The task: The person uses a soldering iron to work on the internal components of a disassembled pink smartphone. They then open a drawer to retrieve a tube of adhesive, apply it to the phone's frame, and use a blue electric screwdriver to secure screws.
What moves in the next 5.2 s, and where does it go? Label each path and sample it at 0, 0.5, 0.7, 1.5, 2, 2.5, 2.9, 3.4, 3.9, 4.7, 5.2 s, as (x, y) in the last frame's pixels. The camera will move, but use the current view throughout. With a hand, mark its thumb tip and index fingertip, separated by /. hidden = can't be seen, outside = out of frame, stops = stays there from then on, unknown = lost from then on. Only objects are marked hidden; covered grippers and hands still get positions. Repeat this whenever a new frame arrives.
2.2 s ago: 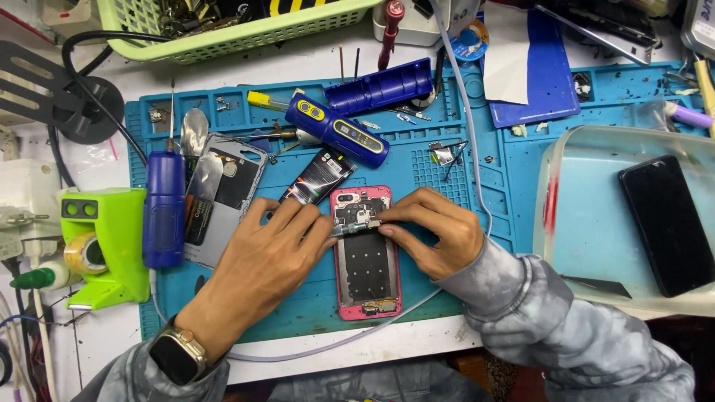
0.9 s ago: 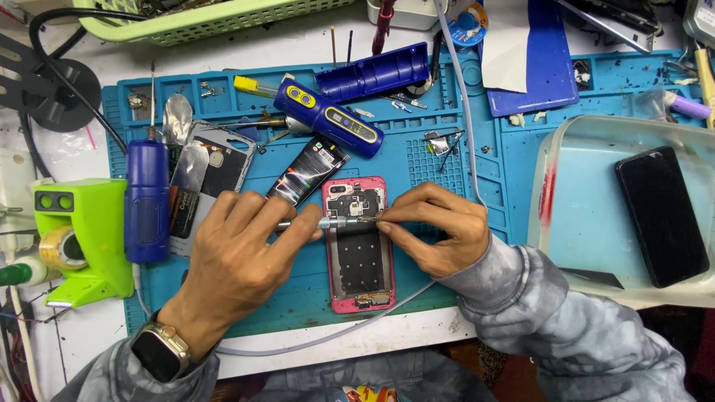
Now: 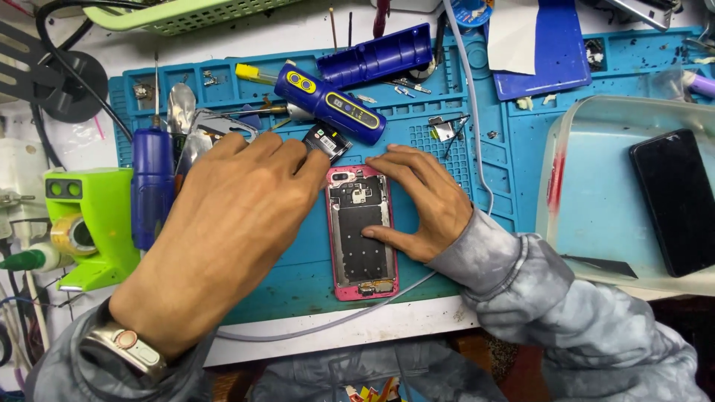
left hand: (286, 188)/(306, 175) (288, 192)/(315, 167) (300, 195)/(319, 193) (317, 197)/(328, 201) (336, 205)/(340, 215) (324, 206)/(329, 212) (300, 182)/(306, 183) (301, 195)/(332, 179) (307, 193)/(314, 171) (297, 182)/(316, 189) (296, 182)/(308, 186)
right hand: (361, 232)/(371, 161) (360, 232)/(369, 165) (371, 216)/(373, 183) (376, 209)/(382, 204) (374, 214)/(380, 209) (366, 232)/(376, 188) (367, 224)/(369, 185) stops

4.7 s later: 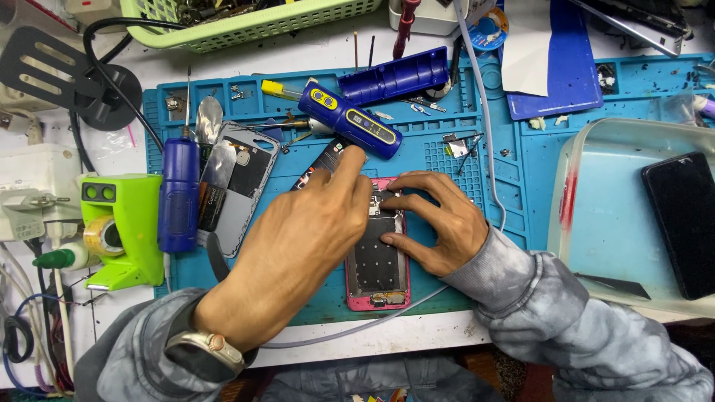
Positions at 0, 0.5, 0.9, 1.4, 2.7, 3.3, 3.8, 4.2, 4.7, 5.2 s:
small silver precision screwdriver: hidden hidden hidden (392, 222) (390, 220) (378, 197) (370, 181) (364, 169) hidden hidden
left hand: (317, 193)/(335, 200) (316, 193)/(327, 197) (362, 213)/(360, 222) (395, 233)/(360, 227) (382, 224)/(353, 231) (344, 185)/(344, 196) (343, 186)/(353, 190) (329, 190)/(358, 185) (337, 191)/(354, 181) (326, 190)/(352, 180)
right hand: (381, 236)/(385, 201) (381, 237)/(384, 202) (391, 235)/(396, 220) (407, 223)/(415, 222) (400, 219)/(409, 216) (391, 219)/(401, 185) (392, 217)/(399, 189) (391, 217)/(397, 195) stops

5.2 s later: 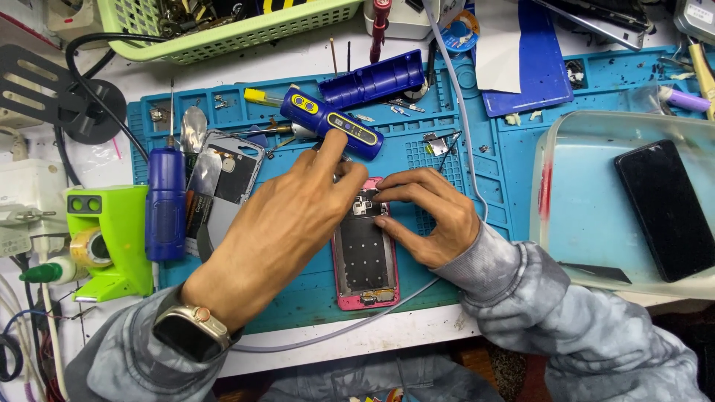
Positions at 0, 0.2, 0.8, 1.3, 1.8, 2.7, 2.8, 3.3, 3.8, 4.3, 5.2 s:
left hand: (310, 192)/(334, 180) (328, 191)/(325, 180) (313, 187)/(330, 186) (338, 204)/(356, 200) (330, 202)/(346, 199) (343, 202)/(335, 216) (316, 200)/(320, 203) (301, 183)/(312, 181) (344, 184)/(304, 168) (354, 175)/(312, 167) (358, 191)/(321, 167)
right hand: (375, 215)/(378, 196) (375, 215)/(378, 197) (377, 215)/(380, 184) (386, 210)/(389, 196) (396, 205)/(388, 200) (374, 223)/(374, 194) (369, 228)/(373, 179) (370, 225)/(373, 187) (371, 223)/(373, 187) (375, 216)/(373, 191) (378, 214)/(375, 194)

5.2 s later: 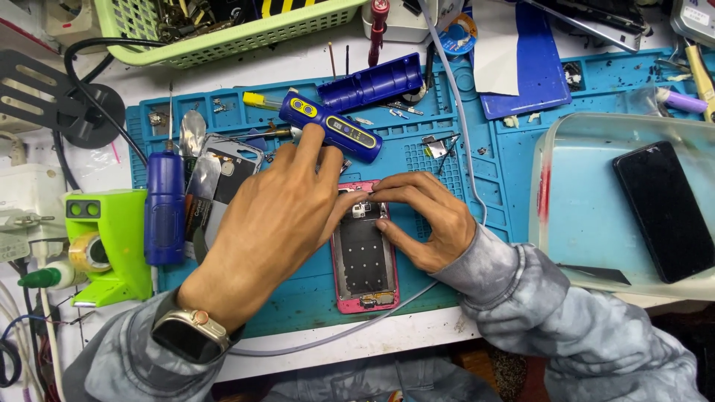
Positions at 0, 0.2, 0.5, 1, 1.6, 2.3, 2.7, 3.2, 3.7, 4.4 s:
pink disassembled smartphone: (364, 247) (364, 247) (364, 247) (364, 247) (364, 247) (364, 247) (364, 247) (368, 257) (364, 257) (381, 236)
small silver precision screwdriver: hidden hidden hidden hidden (233, 169) (216, 294) (216, 294) (216, 294) (216, 294) hidden
blue corded rotary tool with metal shaft: (165, 202) (165, 202) (165, 202) (165, 202) (159, 203) (153, 204) (157, 181) (115, 276) (252, 318) (283, 241)
left hand: (358, 194)/(321, 170) (322, 187)/(319, 181) (357, 183)/(319, 169) (324, 181)/(309, 179) (248, 166)/(210, 171) (197, 234)/(171, 231) (187, 197)/(132, 173) (152, 272)/(116, 240) (242, 309)/(272, 298) (297, 250)/(300, 245)
right hand: (378, 217)/(374, 196) (378, 217)/(374, 196) (378, 216)/(374, 196) (401, 201)/(383, 189) (366, 236)/(368, 199) (361, 246)/(357, 198) (364, 297)/(347, 191) (357, 264)/(367, 166) (362, 289)/(367, 205) (375, 245)/(346, 169)

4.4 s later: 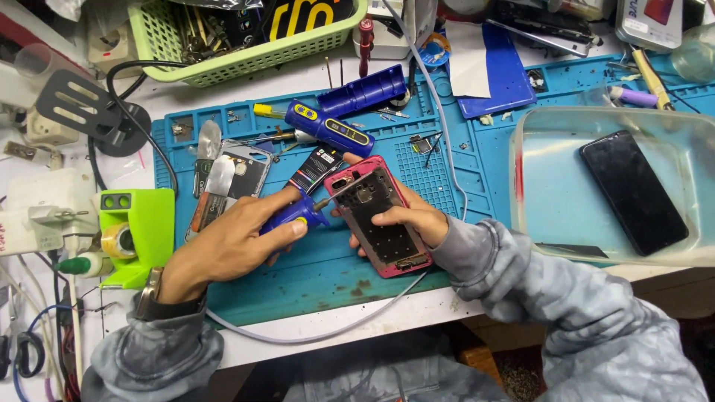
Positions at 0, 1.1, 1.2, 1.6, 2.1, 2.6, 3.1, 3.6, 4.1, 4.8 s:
pink disassembled smartphone: (378, 217) (380, 220) (381, 219) (380, 223) (378, 226) (379, 230) stops
blue corded rotary tool with metal shaft: (292, 218) (286, 216) (283, 213) (282, 217) (282, 219) (281, 232) (277, 231) (275, 233) (273, 235) (269, 227)
left hand: (305, 224)/(307, 225) (295, 221)/(303, 215) (293, 220)/(302, 214) (296, 220)/(303, 213) (294, 221)/(297, 217) (292, 243)/(294, 206) (290, 242)/(291, 203) (289, 244)/(291, 208) (289, 245)/(292, 212) (286, 238)/(287, 214)
right hand: (372, 218)/(344, 159) (376, 221)/(345, 168) (376, 221)/(345, 168) (374, 225)/(339, 173) (377, 244)/(344, 173) (374, 263)/(358, 164) (372, 268)/(354, 168) (372, 268)/(353, 168) stops

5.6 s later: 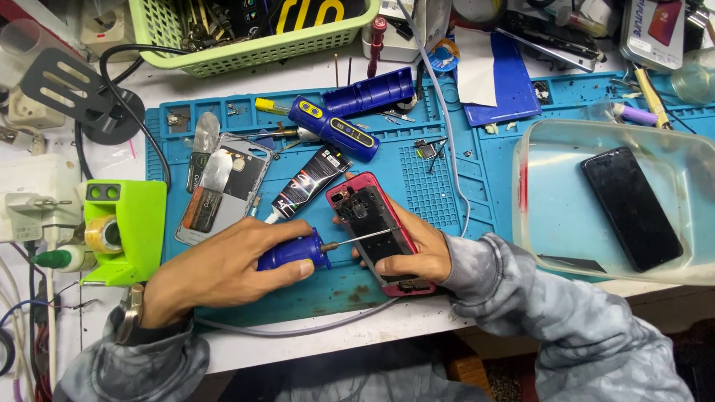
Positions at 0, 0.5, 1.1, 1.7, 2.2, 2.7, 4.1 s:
left hand: (314, 266)/(305, 255) (310, 261)/(306, 245) (312, 265)/(305, 250) (310, 262)/(308, 247) (316, 270)/(306, 262) (322, 279)/(310, 274) (319, 277)/(307, 271)

